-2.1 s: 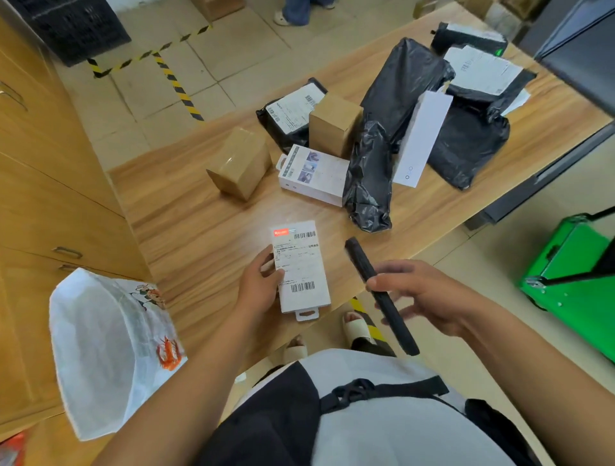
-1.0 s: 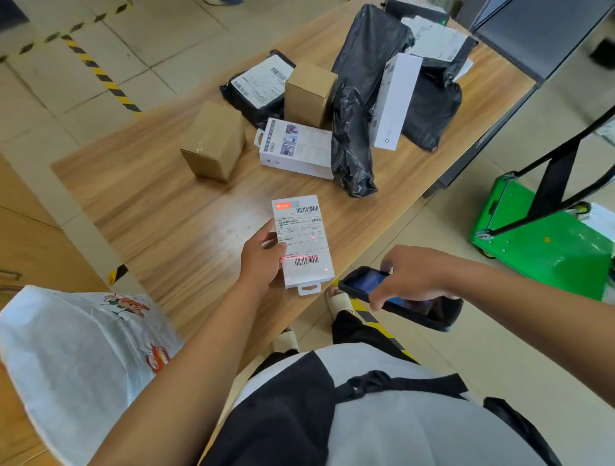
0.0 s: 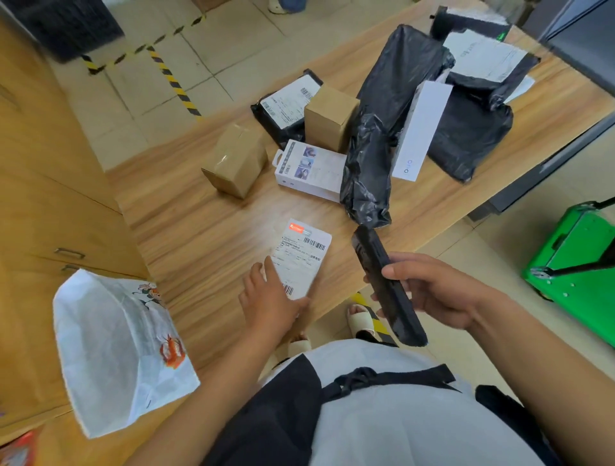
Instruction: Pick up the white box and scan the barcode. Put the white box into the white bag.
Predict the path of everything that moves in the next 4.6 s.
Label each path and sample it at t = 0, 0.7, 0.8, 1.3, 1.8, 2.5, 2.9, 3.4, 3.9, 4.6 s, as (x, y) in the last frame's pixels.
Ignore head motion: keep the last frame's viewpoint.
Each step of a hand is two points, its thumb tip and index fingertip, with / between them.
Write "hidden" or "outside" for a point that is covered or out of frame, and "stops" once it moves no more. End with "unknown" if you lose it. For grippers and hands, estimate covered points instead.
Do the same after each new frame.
black handheld barcode scanner: (389, 285) (343, 262) (331, 267) (260, 298) (220, 320) (225, 308) (301, 277) (374, 241) (410, 224) (359, 227)
white box with shipping label: (296, 261) (229, 310) (203, 327) (79, 372) (64, 351) hidden hidden hidden hidden hidden
taped cardboard box: (235, 160) (235, 160) (235, 160) (235, 160) (235, 160) (235, 160) (235, 160) (235, 160) (238, 159) (261, 268)
left hand: (310, 296)/(267, 259) (255, 333)/(196, 326) (233, 341)/(172, 344) (130, 375)/(69, 399) (104, 360)/(50, 367) (167, 282)/(172, 275) (270, 242)/(269, 227) (315, 185)/(312, 192) (245, 177)/(207, 160) (253, 312)/(236, 272)
right hand: (380, 280)/(361, 274) (329, 266)/(312, 255) (317, 273)/(298, 258) (233, 307)/(234, 279) (188, 328)/(209, 293) (199, 313)/(207, 285) (278, 276)/(274, 255) (363, 232)/(346, 223) (398, 208)/(382, 205) (345, 221)/(336, 212)

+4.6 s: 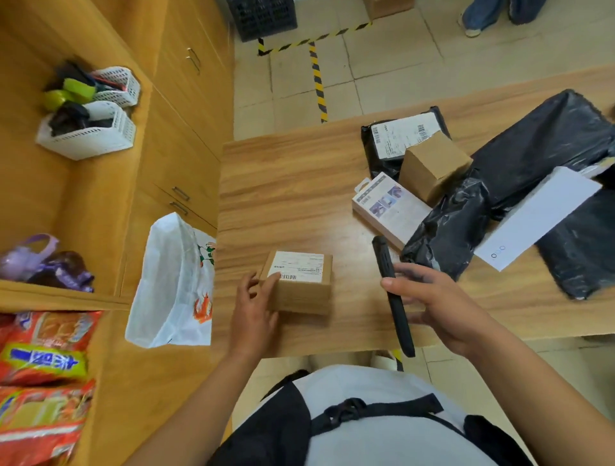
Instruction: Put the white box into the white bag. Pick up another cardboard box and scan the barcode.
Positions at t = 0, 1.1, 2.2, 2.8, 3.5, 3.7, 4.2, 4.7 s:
black handheld barcode scanner: (394, 297) (412, 319) (405, 331) (382, 309) (358, 324) (361, 332) (293, 310) (199, 297)
taped cardboard box: (298, 281) (313, 273) (318, 272) (317, 268) (319, 269) (318, 269) (269, 256) (128, 269)
left hand: (273, 316)/(274, 275) (314, 279)/(290, 245) (301, 278)/(302, 254) (302, 272)/(294, 251) (300, 269)/(295, 240) (297, 292)/(297, 240) (257, 284)/(243, 242) (139, 285)/(111, 283)
right hand: (379, 286)/(380, 270) (402, 307)/(389, 289) (394, 315)/(396, 297) (341, 312)/(369, 279) (322, 322)/(358, 309) (325, 326)/(359, 316) (244, 301)/(316, 287) (174, 291)/(199, 287)

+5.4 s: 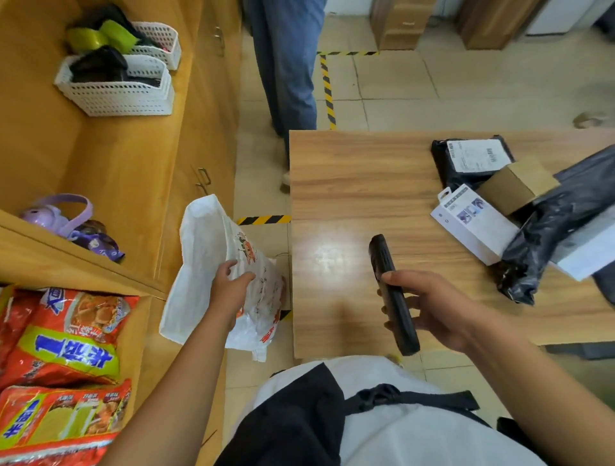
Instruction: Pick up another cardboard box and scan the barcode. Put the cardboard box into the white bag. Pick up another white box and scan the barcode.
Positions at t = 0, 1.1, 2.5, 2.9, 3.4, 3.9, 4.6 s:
black handheld barcode scanner: (394, 295) outside outside outside outside (596, 334) (545, 352)
long white box with shipping label: (587, 246) (587, 246) (430, 250) (407, 291) (413, 296) (414, 284) (426, 292)
left hand: (251, 272)/(237, 258) (614, 251)/(610, 235) (442, 280)/(423, 252) (404, 325)/(412, 297) (421, 325)/(413, 267) (443, 295)/(402, 249) (414, 285)/(417, 253)
right hand: (382, 284)/(374, 288) outside outside/(611, 304) outside outside/(598, 308) (587, 310)/(571, 309) (509, 337)/(526, 337)

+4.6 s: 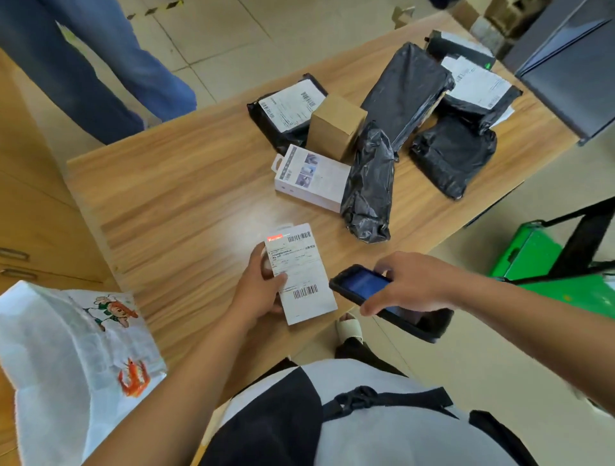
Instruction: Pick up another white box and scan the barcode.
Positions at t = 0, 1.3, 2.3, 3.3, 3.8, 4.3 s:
black handheld barcode scanner: (391, 303) (402, 323) (272, 310) (243, 328) (301, 303) (454, 283)
long white box with shipping label: (300, 274) (280, 280) (78, 353) (60, 368) hidden hidden
left hand: (282, 277)/(271, 243) (261, 268)/(274, 235) (125, 361)/(49, 356) (88, 363)/(38, 364) (161, 278)/(134, 266) (344, 201)/(332, 193)
right hand: (357, 309)/(377, 292) (373, 317)/(387, 306) (242, 315)/(246, 282) (211, 335)/(229, 290) (277, 299)/(288, 269) (441, 269)/(440, 256)

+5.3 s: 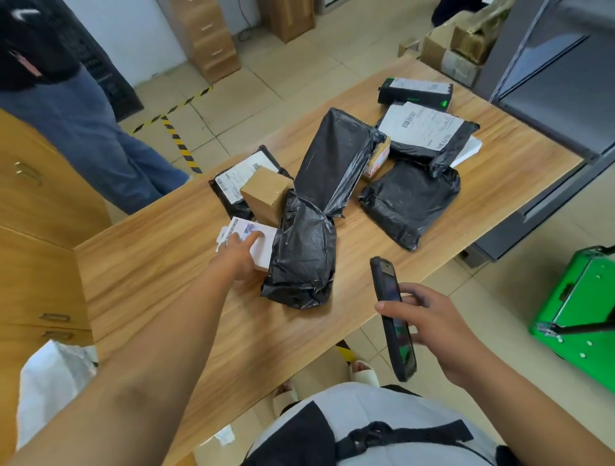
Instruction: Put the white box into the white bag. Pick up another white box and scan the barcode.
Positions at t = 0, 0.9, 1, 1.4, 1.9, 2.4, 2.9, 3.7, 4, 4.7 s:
black handheld barcode scanner: (393, 318) (356, 314) (354, 316) (360, 320) (346, 335) (354, 335) (343, 340) (307, 353) (288, 378) (239, 404)
white box with purple pictures: (250, 242) (216, 319) (214, 319) (218, 344) (219, 346) (218, 348) (209, 342) (219, 342) (214, 336) (221, 335)
left hand: (258, 267)/(259, 231) (255, 309)/(209, 311) (263, 312)/(213, 314) (251, 370)/(211, 359) (214, 393)/(207, 373) (234, 374)/(203, 370) (186, 382)/(181, 353) (194, 352)/(222, 312) (186, 328)/(174, 293) (204, 328)/(193, 294)
right hand: (375, 304)/(382, 289) (333, 308)/(334, 292) (331, 310)/(332, 291) (339, 316)/(340, 300) (324, 332)/(323, 311) (331, 328)/(333, 314) (321, 332)/(325, 311) (278, 348)/(293, 320) (254, 390)/(279, 345) (190, 420)/(246, 390)

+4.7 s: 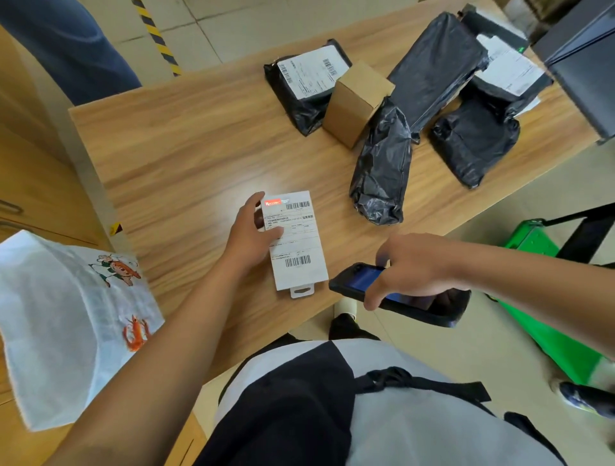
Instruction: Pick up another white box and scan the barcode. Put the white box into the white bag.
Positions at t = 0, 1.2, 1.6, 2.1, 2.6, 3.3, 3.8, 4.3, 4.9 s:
black handheld barcode scanner: (400, 293) (364, 263) (294, 288) (244, 295) (237, 298) (381, 242) (506, 218) (546, 216) (476, 214)
white box with purple pictures: (294, 241) (272, 260) (109, 321) (16, 329) (65, 324) hidden hidden hidden hidden
plain cardboard box: (357, 104) (357, 104) (357, 104) (357, 104) (357, 104) (357, 104) (354, 98) (345, 102) (288, 217)
left hand: (279, 232)/(263, 194) (283, 301)/(238, 251) (157, 352)/(80, 340) (71, 342)/(3, 341) (98, 333)/(53, 338) (189, 266)/(166, 252) (368, 122)/(351, 85) (370, 111)/(357, 62) (310, 229)/(277, 231)
right hand: (359, 303)/(381, 285) (339, 264)/(339, 229) (271, 294)/(264, 260) (217, 298)/(219, 268) (212, 304)/(216, 265) (372, 239)/(355, 207) (494, 207)/(488, 198) (543, 200)/(529, 192) (473, 203)/(449, 189)

